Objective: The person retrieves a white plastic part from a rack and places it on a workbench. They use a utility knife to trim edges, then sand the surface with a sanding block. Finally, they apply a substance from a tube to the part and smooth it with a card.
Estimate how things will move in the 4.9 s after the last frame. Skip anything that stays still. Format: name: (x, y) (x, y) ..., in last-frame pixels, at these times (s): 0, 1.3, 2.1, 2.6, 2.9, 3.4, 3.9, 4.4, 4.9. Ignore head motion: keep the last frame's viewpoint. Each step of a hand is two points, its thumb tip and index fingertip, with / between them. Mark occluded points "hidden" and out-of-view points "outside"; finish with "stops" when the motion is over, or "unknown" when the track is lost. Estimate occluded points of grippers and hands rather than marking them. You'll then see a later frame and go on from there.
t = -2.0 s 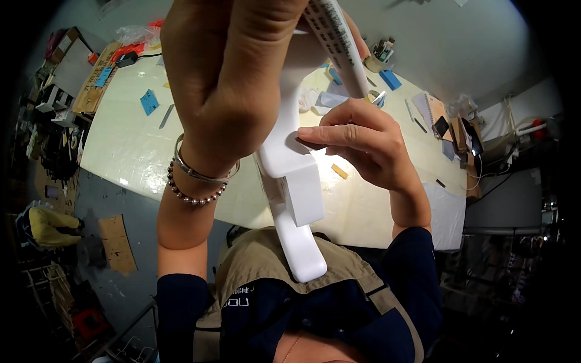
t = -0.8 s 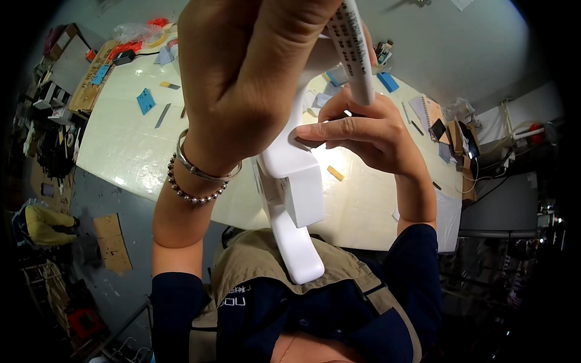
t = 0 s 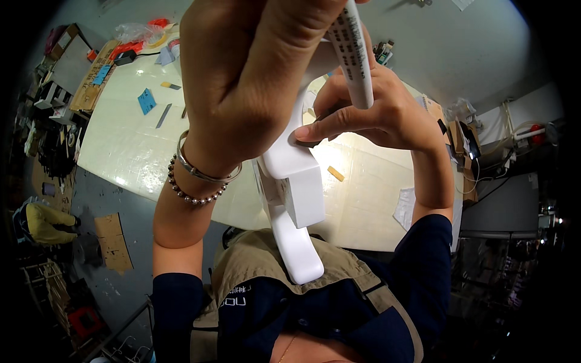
white guitar body: (289, 171) (302, 177) (308, 170) (317, 171) (338, 157) (317, 144) (319, 141) (275, 267) (255, 298)
white marker pen: (352, 53) (367, 63) (369, 58) (373, 56) (356, 48) (260, 34) (323, 39) (337, 175) (326, 247)
thin grey metal scraper blade: (306, 142) (310, 146) (313, 142) (338, 135) (344, 133) (383, 156) stops
blue and grey sandpaper sheet: (327, 102) (327, 102) (327, 102) (327, 102) (327, 102) (343, 99) (358, 104) (370, 204) (341, 217)
right hand: (328, 136)/(307, 133) (330, 136)/(310, 139) (326, 142)/(311, 136) (368, 124)/(346, 114) (349, 137)/(343, 133) (334, 105)/(340, 99) (342, 112)/(349, 107) (352, 239)/(338, 169) (320, 222)/(305, 200)

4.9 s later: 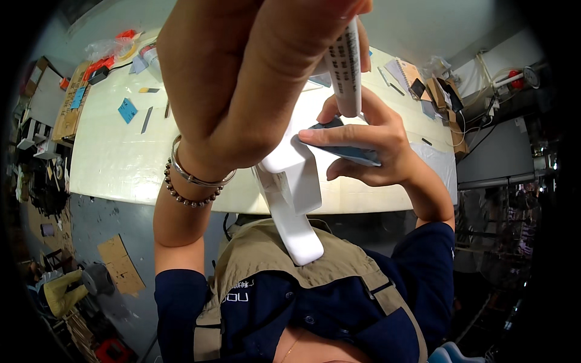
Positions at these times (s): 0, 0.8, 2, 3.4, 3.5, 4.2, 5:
white guitar body: (287, 165) (269, 112) (274, 111) (328, 149) (336, 150) (365, 114) (340, 115)
white marker pen: (345, 64) (321, 42) (327, 44) (349, 45) (321, 42) (351, 38) (376, 41)
thin grey metal scraper blade: (368, 116) (368, 116) (368, 116) (368, 116) (368, 116) (354, 102) (327, 114)
blue and grey sandpaper sheet: (343, 148) (321, 116) (319, 95) (348, 102) (326, 98) (310, 105) (310, 105)
right hand: (323, 169)/(304, 139) (327, 152)/(298, 141) (327, 147)/(296, 138) (335, 104)/(328, 102) (310, 104)/(310, 96) (351, 107)/(353, 105) (328, 132)/(313, 115)

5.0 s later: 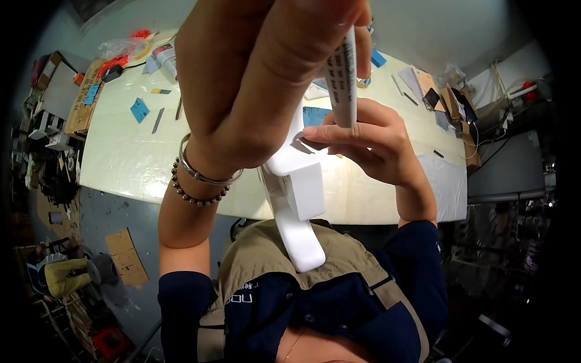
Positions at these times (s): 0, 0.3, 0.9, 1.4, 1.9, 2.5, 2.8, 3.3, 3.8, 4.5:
white guitar body: (291, 170) (283, 163) (290, 165) (290, 157) (286, 150) (286, 177) (276, 165) (296, 159) (294, 162) (280, 145)
white marker pen: (342, 74) (336, 71) (344, 72) (342, 71) (338, 63) (342, 86) (332, 77) (349, 77) (349, 81) (331, 61)
thin grey metal scraper blade: (309, 144) (306, 141) (309, 140) (311, 136) (306, 130) (304, 145) (298, 138) (311, 132) (312, 140) (294, 119)
right hand: (328, 148)/(311, 132) (325, 145)/(305, 134) (328, 140)/(308, 134) (331, 134)/(313, 131) (332, 128)/(310, 127) (329, 137)/(310, 135) (329, 135)/(307, 131) (331, 135)/(314, 130) (332, 140)/(312, 135) (330, 132)/(306, 128)

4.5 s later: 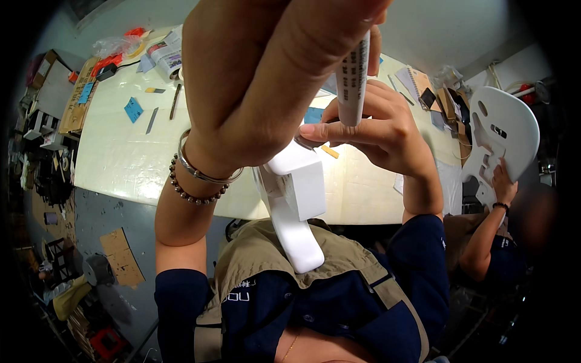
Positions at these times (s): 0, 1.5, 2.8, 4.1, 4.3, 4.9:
white guitar body: (292, 170) (361, 186) (289, 199) (294, 212) (289, 211) (304, 200)
white marker pen: (352, 77) (391, 81) (375, 122) (374, 153) (368, 152) (381, 134)
thin grey metal scraper blade: (310, 142) (432, 148) hidden hidden hidden hidden
blue and grey sandpaper sheet: (314, 115) (381, 123) (338, 145) hidden hidden (348, 142)
right hand: (330, 138)/(307, 134) (378, 99)/(380, 84) (328, 168)/(312, 153) (326, 176)/(312, 166) (328, 174)/(318, 165) (327, 171)/(311, 157)

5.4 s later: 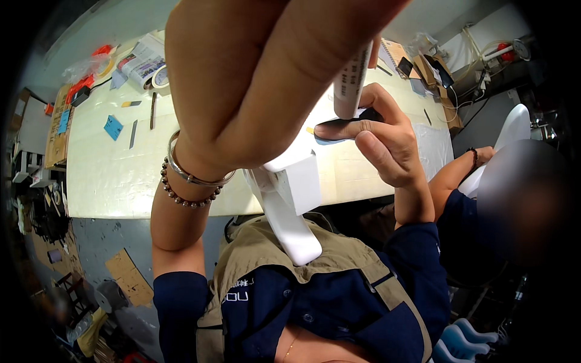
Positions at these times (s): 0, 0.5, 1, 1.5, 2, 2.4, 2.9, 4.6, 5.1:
white guitar body: (284, 172) (289, 174) (295, 162) (293, 167) (286, 171) (315, 145) (335, 128) hidden (247, 130)
white marker pen: (350, 82) (353, 75) (349, 70) (353, 77) (352, 75) (349, 58) (350, 41) hidden outside
blue and grey sandpaper sheet: (340, 129) (316, 119) (308, 128) (327, 127) (316, 133) (311, 125) (348, 109) hidden (341, 150)
right hand: (349, 138)/(326, 132) (319, 132)/(298, 130) (315, 136)/(297, 133) (336, 134)/(312, 131) (326, 136)/(307, 132) (315, 129)/(301, 127) (333, 74)/(324, 68) (322, 112)/(313, 106) (343, 144)/(338, 136)

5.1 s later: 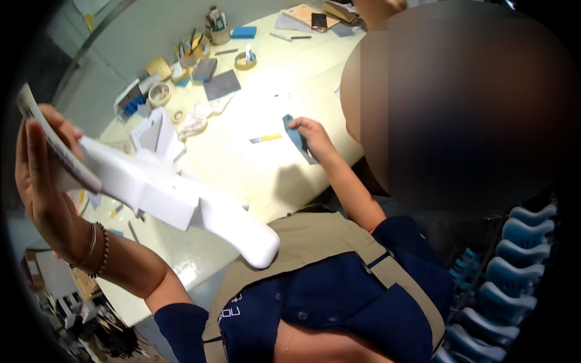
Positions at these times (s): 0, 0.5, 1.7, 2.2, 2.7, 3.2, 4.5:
white guitar body: (172, 195) (167, 174) (142, 196) (150, 176) (146, 165) (168, 122) (171, 142)
white marker pen: (59, 145) (74, 115) (263, 90) (252, 89) stops
blue and grey sandpaper sheet: (298, 138) (270, 136) (270, 136) (271, 125) (249, 124) (224, 123) (226, 126)
left hand: (36, 128)/(56, 114) (65, 103)/(65, 99) (46, 203)/(46, 189) (118, 286)/(67, 230) (107, 285)/(84, 185) (87, 194)/(93, 164) (108, 221)/(90, 178)
right hand: (297, 131)/(288, 128) (184, 83)/(171, 84) (254, 111)/(272, 100) (264, 137)/(270, 116) (235, 135)/(232, 114) (217, 136)/(209, 114) (220, 132)/(212, 113)

